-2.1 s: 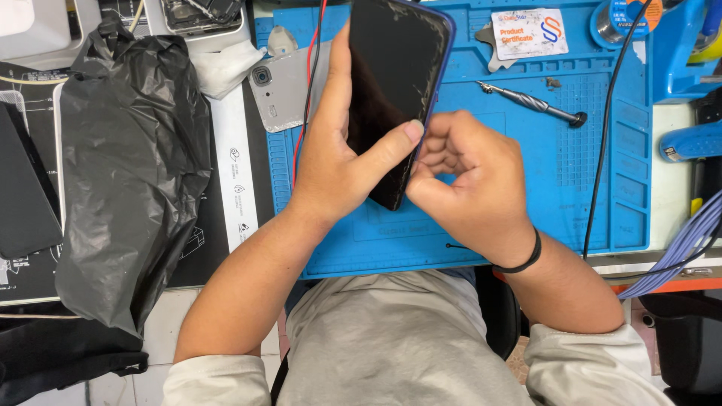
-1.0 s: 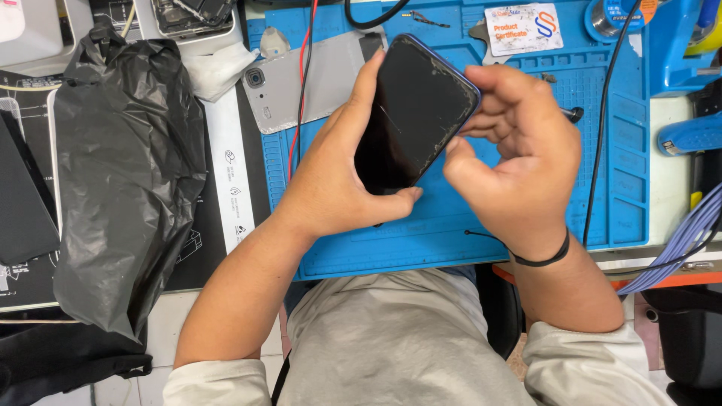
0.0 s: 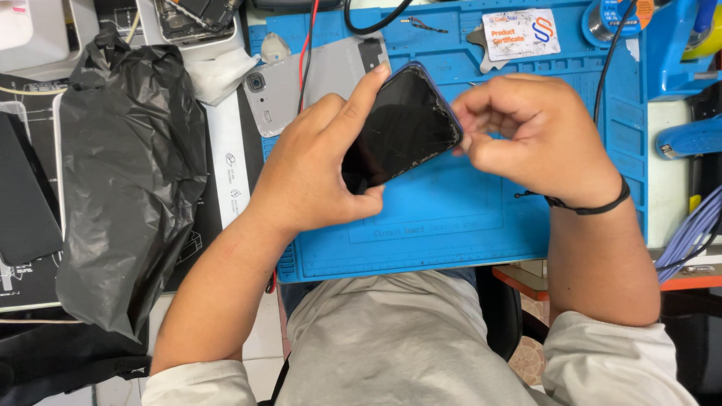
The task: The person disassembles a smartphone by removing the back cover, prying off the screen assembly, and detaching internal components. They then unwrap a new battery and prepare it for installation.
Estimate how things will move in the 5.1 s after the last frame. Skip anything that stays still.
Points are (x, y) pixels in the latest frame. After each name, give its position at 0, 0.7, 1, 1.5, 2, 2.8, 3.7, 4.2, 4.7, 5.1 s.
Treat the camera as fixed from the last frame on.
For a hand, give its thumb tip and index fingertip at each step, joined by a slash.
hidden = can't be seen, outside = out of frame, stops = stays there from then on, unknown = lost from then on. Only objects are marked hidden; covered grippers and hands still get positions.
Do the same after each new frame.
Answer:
smartphone body with battery: (400, 130) (396, 175) (385, 175) (384, 180) (368, 169) (436, 159) (461, 168) (465, 172) (461, 175) (454, 165)
blue-edged phone midframe: hidden hidden hidden hidden hidden (438, 153) (462, 156) (467, 162) (464, 163) (458, 155)
left hand: (378, 193)/(383, 68) (363, 203)/(405, 111) (371, 176)/(437, 154) (374, 180)/(449, 178) (366, 172)/(423, 131) (457, 204)/(430, 113) (497, 263)/(493, 218) (503, 271)/(502, 230) (506, 272)/(502, 230) (485, 256)/(481, 209)
right hand: (476, 145)/(460, 122) (468, 174)/(457, 154) (471, 194)/(448, 171) (465, 206)/(454, 192) (446, 199)/(423, 164) (458, 169)/(407, 153) (540, 143)/(434, 142) (538, 145)/(437, 135) (535, 147)/(438, 136) (524, 145)/(432, 146)

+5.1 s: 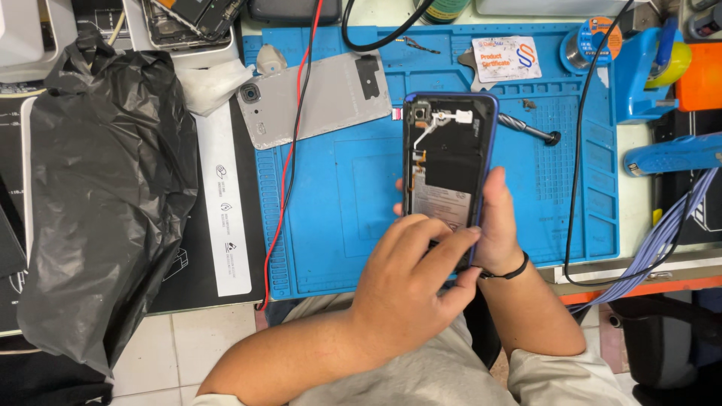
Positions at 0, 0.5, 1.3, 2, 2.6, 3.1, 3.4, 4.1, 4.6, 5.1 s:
smartphone body with battery: (444, 183) (423, 185) (394, 198) (398, 198) (435, 212) (459, 216) (456, 221) (417, 214) (396, 213) (369, 219)
blue-edged phone midframe: (448, 174) (432, 182) (381, 204) (362, 192) (437, 202) (455, 206) (454, 210) (414, 198) (395, 196) (367, 202)
left hand: (476, 274)/(475, 229) (434, 278)/(430, 219) (371, 201)/(366, 142) (359, 198)/(356, 166) (396, 211)/(359, 164) (444, 229)/(369, 137) (447, 243)/(387, 156) (422, 213)/(418, 189) (397, 205)/(387, 179) (376, 214)/(365, 185)
right hand: (510, 166)/(420, 162) (429, 243)/(415, 168) (401, 286)/(405, 170) (404, 275)/(405, 173) (485, 273)/(429, 200) (563, 236)/(462, 183) (551, 241)/(455, 184) (474, 223)/(423, 215) (427, 222)/(396, 213) (388, 179)/(394, 157)

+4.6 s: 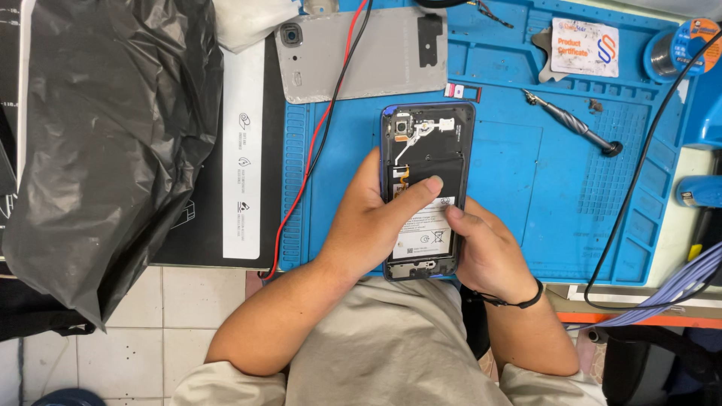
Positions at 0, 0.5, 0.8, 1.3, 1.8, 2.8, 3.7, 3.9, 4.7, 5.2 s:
smartphone body with battery: (425, 194) (397, 195) (398, 195) (407, 200) (416, 206) (389, 200) stops
blue-edged phone midframe: (428, 175) (399, 176) (399, 179) (411, 186) (418, 195) (391, 181) (387, 176) stops
silver precision screwdriver: (572, 122) (572, 122) (572, 122) (572, 122) (572, 122) (579, 117) (593, 134) (524, 158) (459, 135) (420, 137)
left hand: (432, 184)/(424, 155) (408, 190)/(399, 157) (411, 195)/(402, 157) (419, 204)/(416, 164) (426, 216)/(425, 169) (401, 185)/(392, 145) (394, 179)/(385, 145) (393, 178)/(386, 143) (393, 174)/(385, 140) (399, 174)/(389, 141)
right hand: (454, 209)/(422, 194) (430, 154)/(443, 131) (425, 152)/(440, 136) (436, 158)/(454, 143) (443, 175)/(477, 149) (570, 132)/(585, 105) (586, 147)/(594, 136) (550, 176)/(559, 153) (474, 139)/(515, 152) (492, 164)/(497, 144)

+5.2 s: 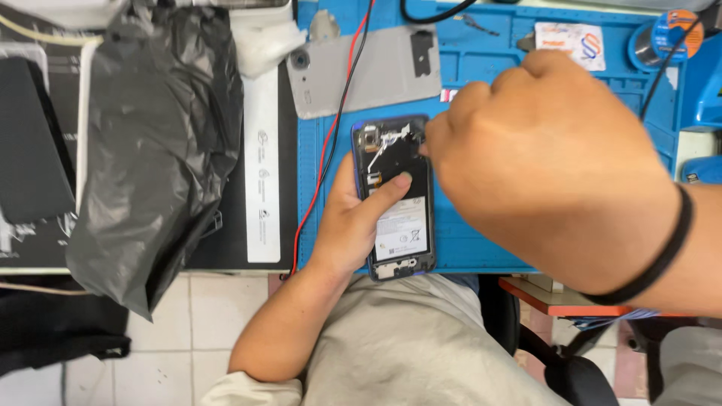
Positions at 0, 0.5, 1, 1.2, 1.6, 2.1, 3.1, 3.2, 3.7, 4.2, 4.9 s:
smartphone body with battery: (395, 198) (394, 206) (392, 206) (390, 210) (391, 209) (392, 208) (388, 206) (389, 207) (390, 204) (397, 190) (392, 178)
blue-edged phone midframe: (395, 180) (396, 186) (393, 186) (392, 191) (393, 191) (393, 188) (389, 187) (392, 190) (392, 187) (399, 171) (392, 165)
silver precision screwdriver: (422, 141) hidden hidden hidden hidden hidden (477, 164) (450, 171) (535, 149) (531, 132) (524, 136)
left hand: (404, 179)/(395, 151) (400, 184)/(391, 151) (400, 182)/(394, 152) (397, 189)/(391, 158) (400, 186)/(394, 155) (400, 186)/(394, 156) (401, 201)/(386, 158) (402, 205)/(386, 157) (400, 203)/(385, 153) (407, 187)/(391, 143) (402, 187)/(372, 129)
right hand: (486, 160)/(488, 143) (478, 167)/(467, 158) (464, 157)/(474, 154) (458, 159)/(471, 146) (465, 144)/(443, 125) (450, 155)/(443, 127) (479, 155)/(481, 143) (449, 167)/(450, 154) (540, 150)/(545, 136) (505, 143)/(520, 126) (430, 196)/(436, 182)

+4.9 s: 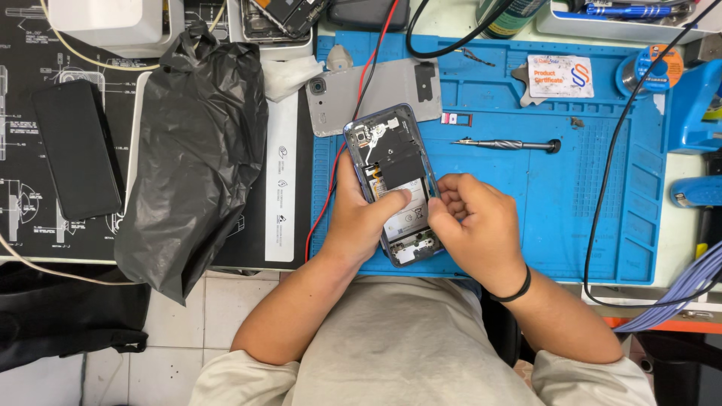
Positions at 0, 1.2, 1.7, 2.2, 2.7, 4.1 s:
smartphone body with battery: (396, 186) (418, 223) (401, 206) (401, 203) (405, 202) (407, 197)
blue-edged phone midframe: (396, 174) (448, 143) (436, 163) (422, 175) (405, 184) (367, 212)
left hand: (405, 193)/(378, 141) (400, 205)/(402, 169) (372, 201)/(380, 153) (363, 194)/(376, 148) (356, 169)/(378, 141) (347, 170)/(379, 153)
right hand: (432, 202)/(437, 189) (511, 169)/(509, 150) (487, 185)/(481, 170) (470, 201)/(465, 184) (449, 226)/(449, 202) (377, 200)/(390, 170)

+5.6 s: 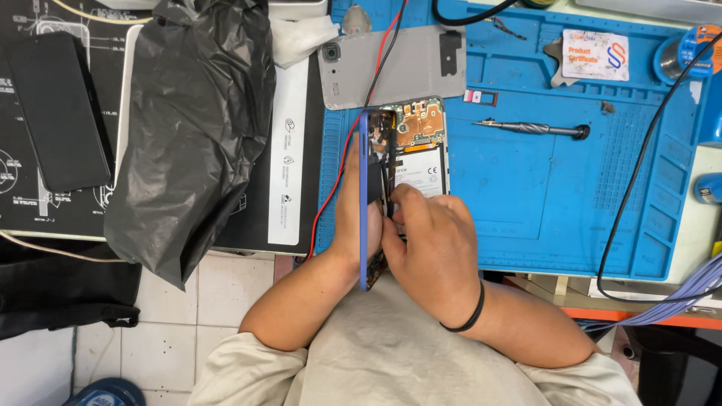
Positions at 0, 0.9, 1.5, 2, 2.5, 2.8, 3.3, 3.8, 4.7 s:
smartphone body with battery: (417, 175) (413, 183) (354, 189) (321, 172) (361, 152) (400, 125) (436, 104) (441, 119) (448, 124)
blue-edged phone midframe: (377, 194) (397, 196) (465, 109) (388, 92) (387, 80) stops
left hand: (356, 150)/(383, 129) (371, 161)/(389, 140) (337, 171)/(332, 113) (300, 157)/(283, 100) (345, 142)/(323, 71) (389, 123)/(372, 56) (405, 112)/(431, 113) (416, 136)/(439, 122) (428, 153)/(444, 127)
right hand: (386, 220)/(393, 196) (442, 206)/(439, 184) (517, 75)/(514, 65) (416, 50)/(408, 50) (412, 61)/(411, 53) (422, 174)/(416, 149) (462, 128)/(463, 108) (471, 110)/(483, 100) (479, 112)/(495, 111)

